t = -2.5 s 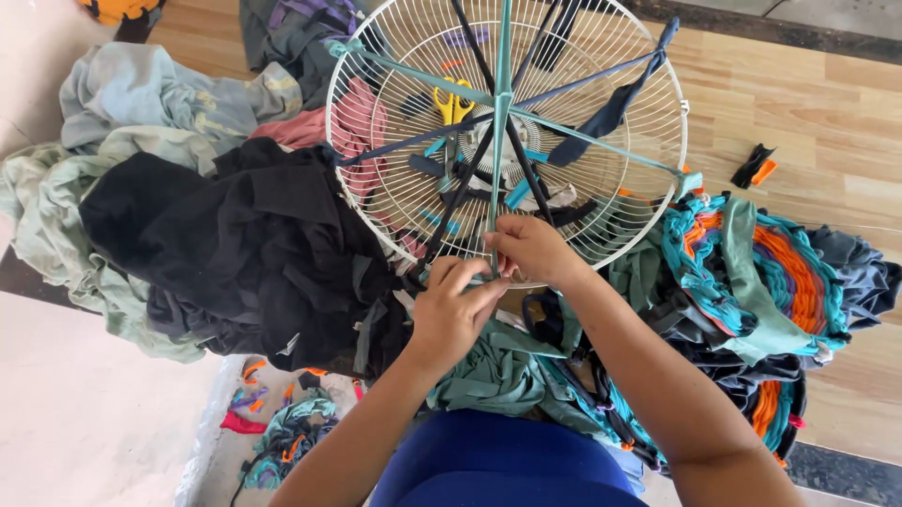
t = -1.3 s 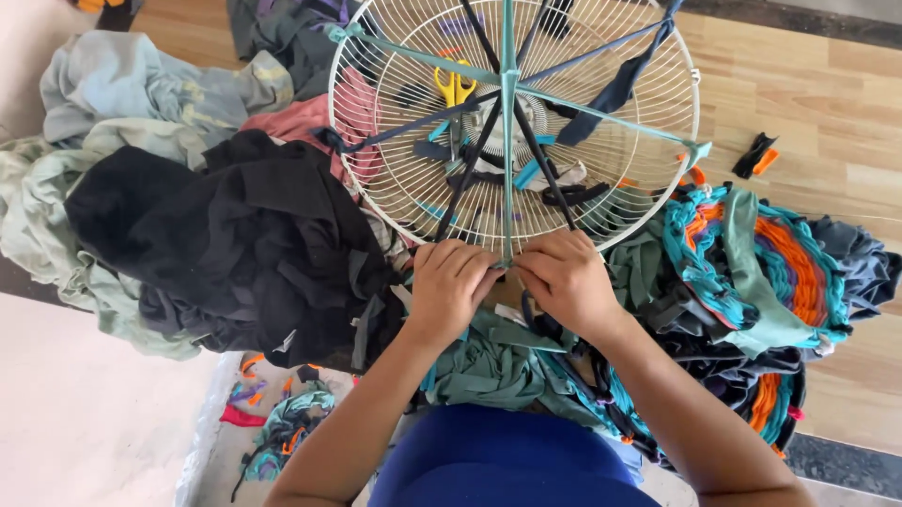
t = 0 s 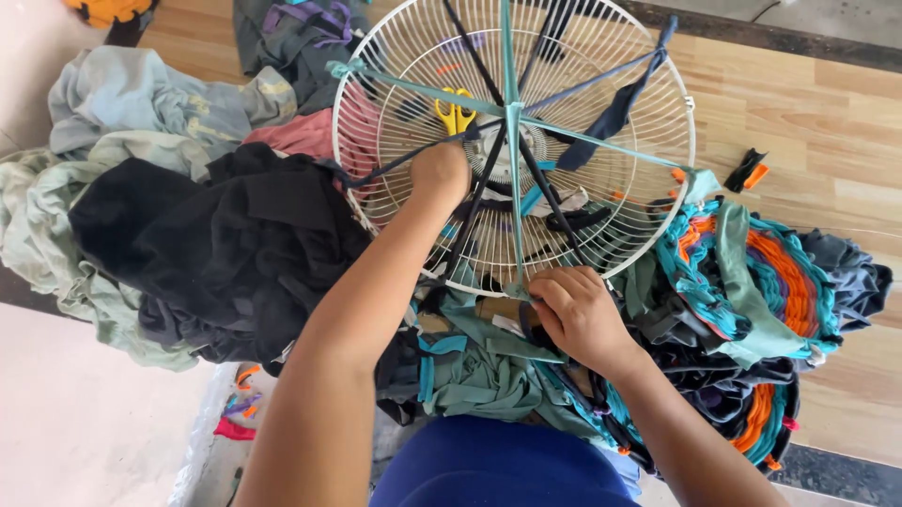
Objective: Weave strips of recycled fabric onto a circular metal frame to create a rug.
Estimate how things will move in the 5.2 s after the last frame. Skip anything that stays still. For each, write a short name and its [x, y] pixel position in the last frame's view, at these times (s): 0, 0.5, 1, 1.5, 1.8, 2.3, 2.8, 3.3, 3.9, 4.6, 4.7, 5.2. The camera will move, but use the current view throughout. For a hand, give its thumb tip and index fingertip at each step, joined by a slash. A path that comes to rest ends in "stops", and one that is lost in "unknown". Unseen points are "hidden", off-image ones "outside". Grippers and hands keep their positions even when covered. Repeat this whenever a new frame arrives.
round white wire frame: [513, 130] [523, 122] [528, 111] [539, 111] stops
yellow-handled scissors: [455, 120] [479, 147] [525, 275] stops
teal and orange round woven rug: [750, 282] [750, 282] [750, 282] [750, 282] [750, 282] [750, 282] [750, 282] [776, 278] [765, 221] [507, 256] [530, 268] [456, 274]
long sage green fabric strip: [743, 289] [743, 289] [743, 289] [743, 289] [743, 289] [743, 289] [743, 289] [743, 289] [743, 289] [743, 289] [568, 302] [731, 287]
navy fabric strip: hidden hidden hidden hidden hidden [571, 329] [569, 313] [540, 240] [597, 345] stops
short sage green fabric strip: [500, 339] [500, 339] [500, 339] [500, 339] [561, 311] [538, 315] [474, 305] [474, 305] [474, 305] hidden hidden hidden
left hand: [453, 165]/[452, 167] [460, 202]/[439, 207] [451, 292]/[430, 303] [466, 294]/[442, 293] [547, 337]/[543, 294] [518, 327]/[547, 301] [575, 327]/[572, 287] [451, 229]/[464, 240] [603, 330]/[615, 266] [431, 244]/[445, 206] [446, 252]/[464, 215] [378, 248]/[394, 208]
right hand: [537, 303]/[535, 288] [536, 300]/[537, 277] [573, 275]/[572, 239] [571, 373]/[553, 330] [584, 325]/[583, 307] [578, 296]/[571, 283] [583, 321]/[577, 302] [653, 280]/[653, 251] [744, 327]/[770, 308] [679, 270]/[700, 219] [641, 302]/[673, 201] [844, 223]/[825, 220]

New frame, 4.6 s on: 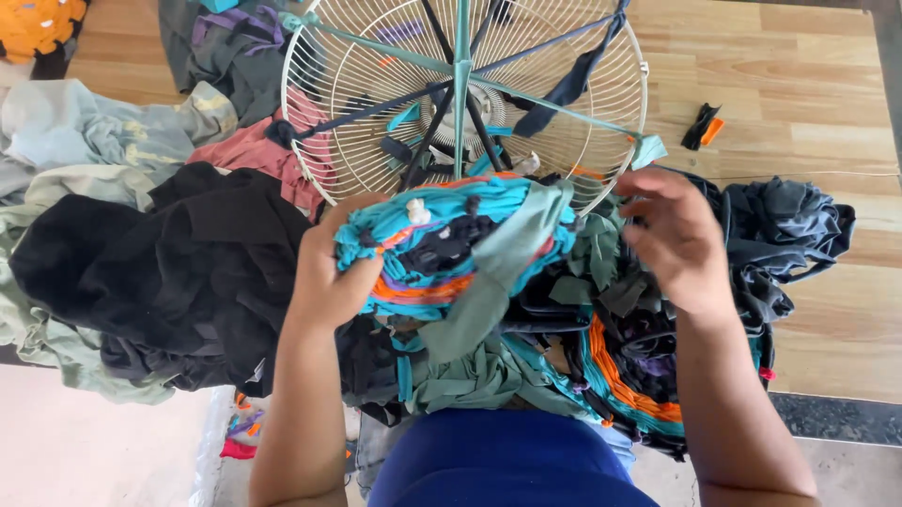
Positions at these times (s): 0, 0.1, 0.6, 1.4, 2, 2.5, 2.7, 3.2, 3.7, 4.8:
teal and orange round woven rug: [451, 246] [469, 256] [403, 272] [445, 305] [445, 305] [445, 305] [445, 305] [477, 307] [768, 248] [728, 227]
long sage green fabric strip: [500, 265] [519, 284] [684, 245] [546, 192] [559, 263] [508, 271] [520, 267] [477, 275] [469, 281] [399, 242]
left hand: [377, 245]/[384, 204] [392, 251]/[404, 210] [320, 257]/[329, 214] [445, 220]/[450, 208] [521, 237]/[518, 166] [469, 274]/[497, 253] [484, 262]/[511, 230] [460, 246]/[476, 198] [462, 196]/[471, 186] [357, 185]/[370, 169]
right hand: [628, 236]/[639, 182] [588, 274]/[603, 168] [779, 166]/[759, 166] [664, 180]/[649, 150] [578, 241]/[564, 204] [622, 374]/[659, 362] [641, 384]/[673, 376] [530, 306]/[518, 241] [780, 171]/[756, 144] [611, 260]/[587, 241]

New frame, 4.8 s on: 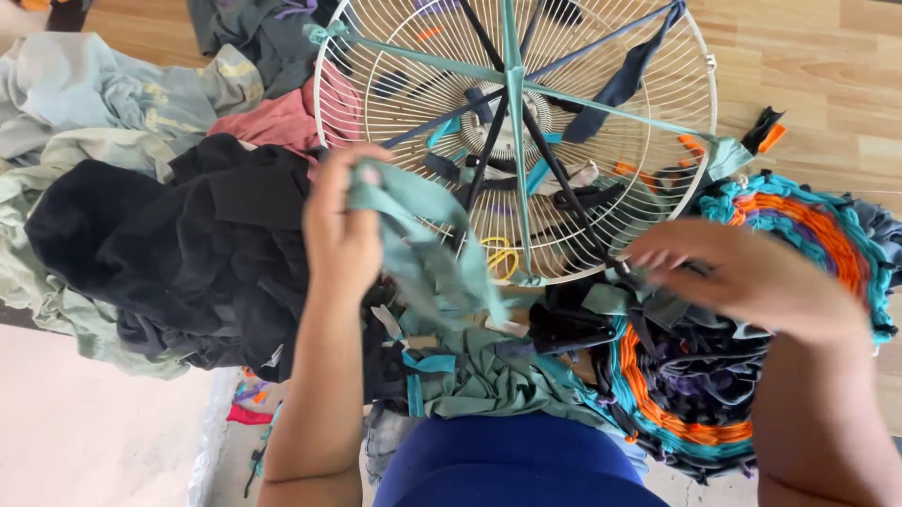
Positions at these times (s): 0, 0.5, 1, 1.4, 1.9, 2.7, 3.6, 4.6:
round white wire frame: [514, 107] [514, 107] [514, 107] [514, 107] [518, 97] [530, 126] stops
yellow-handled scissors: [496, 258] [496, 258] [534, 330] [596, 211] [667, 315] [607, 248] [591, 247] [591, 247]
long sage green fabric strip: [423, 239] [425, 228] [487, 273] [498, 254] [528, 285] [549, 263] [543, 216] [580, 65]
left hand: [385, 181]/[400, 165] [395, 204]/[412, 186] [485, 272]/[504, 257] [503, 255]/[523, 231] [564, 272]/[547, 251] [558, 249]/[556, 237] [570, 194]/[547, 140] [411, 213]/[382, 221]
right hand: [653, 280]/[628, 257] [520, 329]/[476, 296] [559, 325]/[541, 301] [632, 220]/[609, 173] [551, 235]/[531, 199] [630, 316]/[576, 243] [540, 273]/[550, 207] unknown

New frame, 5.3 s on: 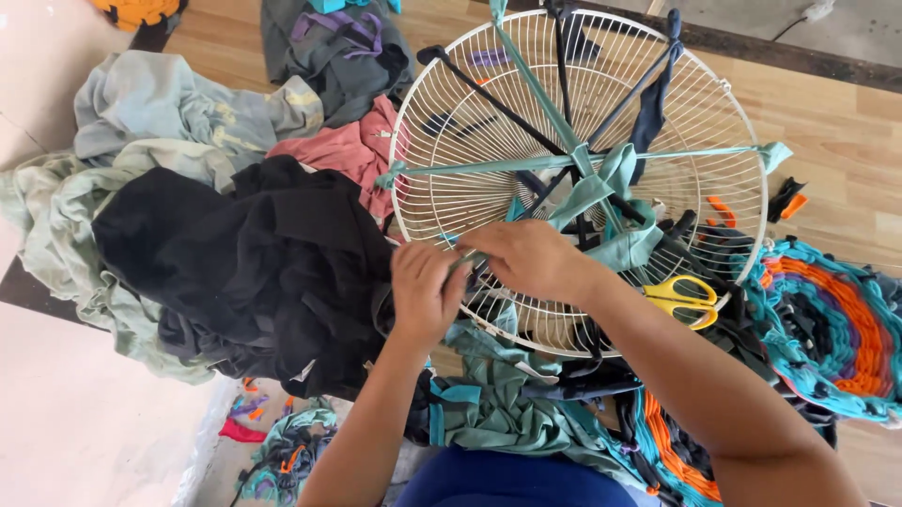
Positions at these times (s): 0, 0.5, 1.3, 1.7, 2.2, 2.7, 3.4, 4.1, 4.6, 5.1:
long sage green fabric strip: [592, 197] [587, 200] [569, 203] [566, 200] [558, 205] [557, 209] [561, 210] [557, 205] [557, 202] [566, 201]
left hand: [470, 267]/[464, 258] [401, 254]/[403, 236] [417, 252]/[418, 241] [393, 253]/[396, 247] [399, 240]/[393, 231] [421, 257]/[410, 212] [412, 248]/[415, 228] [405, 239]/[397, 234] [394, 252]/[390, 244] [388, 252]/[391, 232]
right hand: [489, 264]/[459, 238] [465, 227]/[455, 214] [423, 240]/[422, 239] [437, 246]/[442, 236] [418, 242]/[405, 238] [427, 229]/[416, 240] [429, 253]/[428, 250] [425, 231]/[414, 229] [418, 242]/[411, 237] [433, 246]/[434, 242]

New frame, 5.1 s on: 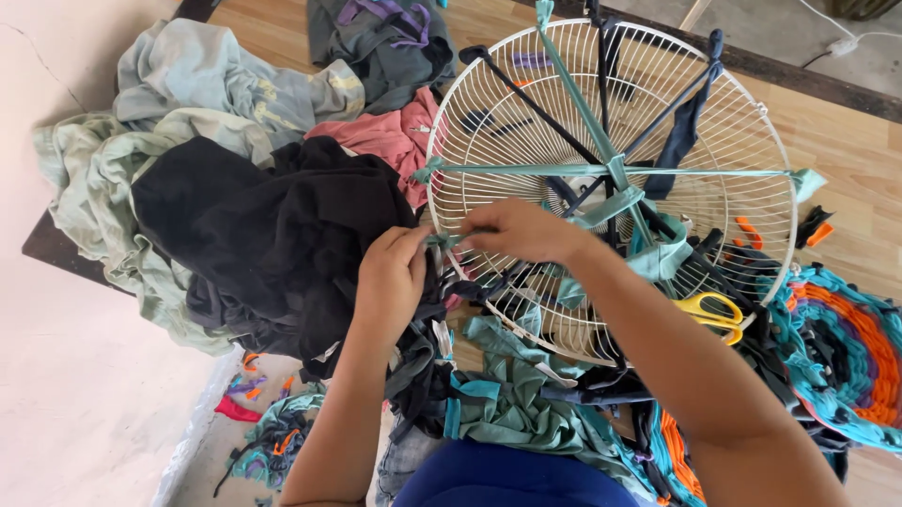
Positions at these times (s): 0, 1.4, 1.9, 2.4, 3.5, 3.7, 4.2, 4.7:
long sage green fabric strip: [606, 211] [611, 211] [591, 214] [605, 214] [620, 160] [650, 155] [612, 197] [592, 193]
left hand: [422, 245]/[427, 226] [456, 247]/[452, 235] [432, 262]/[428, 224] [426, 242]/[412, 266] [553, 327]/[566, 301] [581, 363]/[618, 340] [512, 313]/[547, 271] [564, 262]/[587, 258]
right hand: [465, 244]/[465, 240] [496, 233]/[509, 231] [463, 259]/[447, 224] [475, 238]/[497, 234] [707, 227]/[697, 225] [708, 259]/[697, 249] [578, 385]/[568, 376] [552, 395]/[551, 375]

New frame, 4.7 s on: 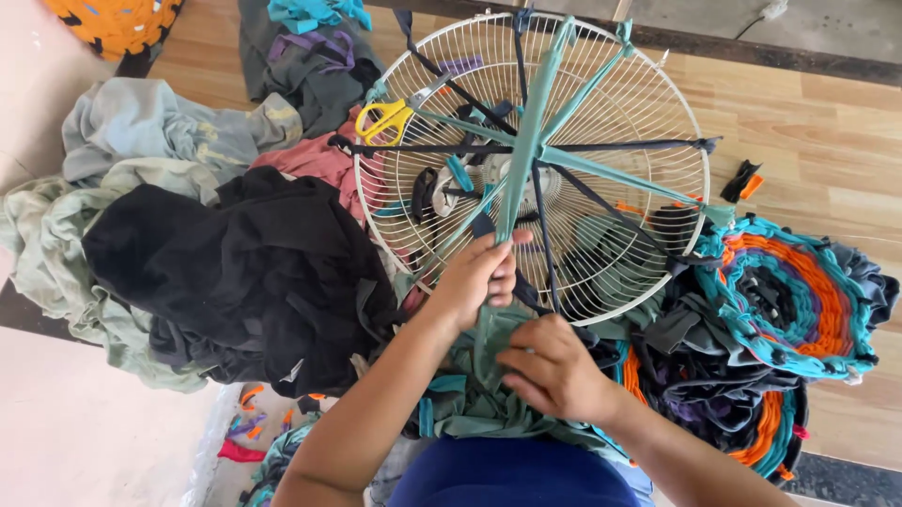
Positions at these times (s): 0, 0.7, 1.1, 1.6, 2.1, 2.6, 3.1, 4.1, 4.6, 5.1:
long sage green fabric strip: [519, 176] [500, 187] [495, 192] [500, 186] [505, 190] [517, 197] [514, 192] [526, 191] [514, 195] [513, 194]
left hand: [507, 246]/[530, 240] [468, 289]/[478, 308] [464, 286]/[474, 307] [478, 285]/[486, 305] [489, 294]/[497, 311] [511, 335]/[525, 353] [507, 312]/[515, 320] [497, 330]/[500, 323] [499, 330]/[498, 329] [497, 313]/[498, 312]
right hand: [508, 375]/[503, 355] [548, 320]/[522, 292] [549, 322]/[545, 307] [523, 294]/[520, 277] [539, 327]/[536, 307] [533, 315]/[517, 297] [518, 320]/[502, 299] [530, 308]/[518, 297] [531, 323]/[512, 299] [528, 324]/[501, 301]

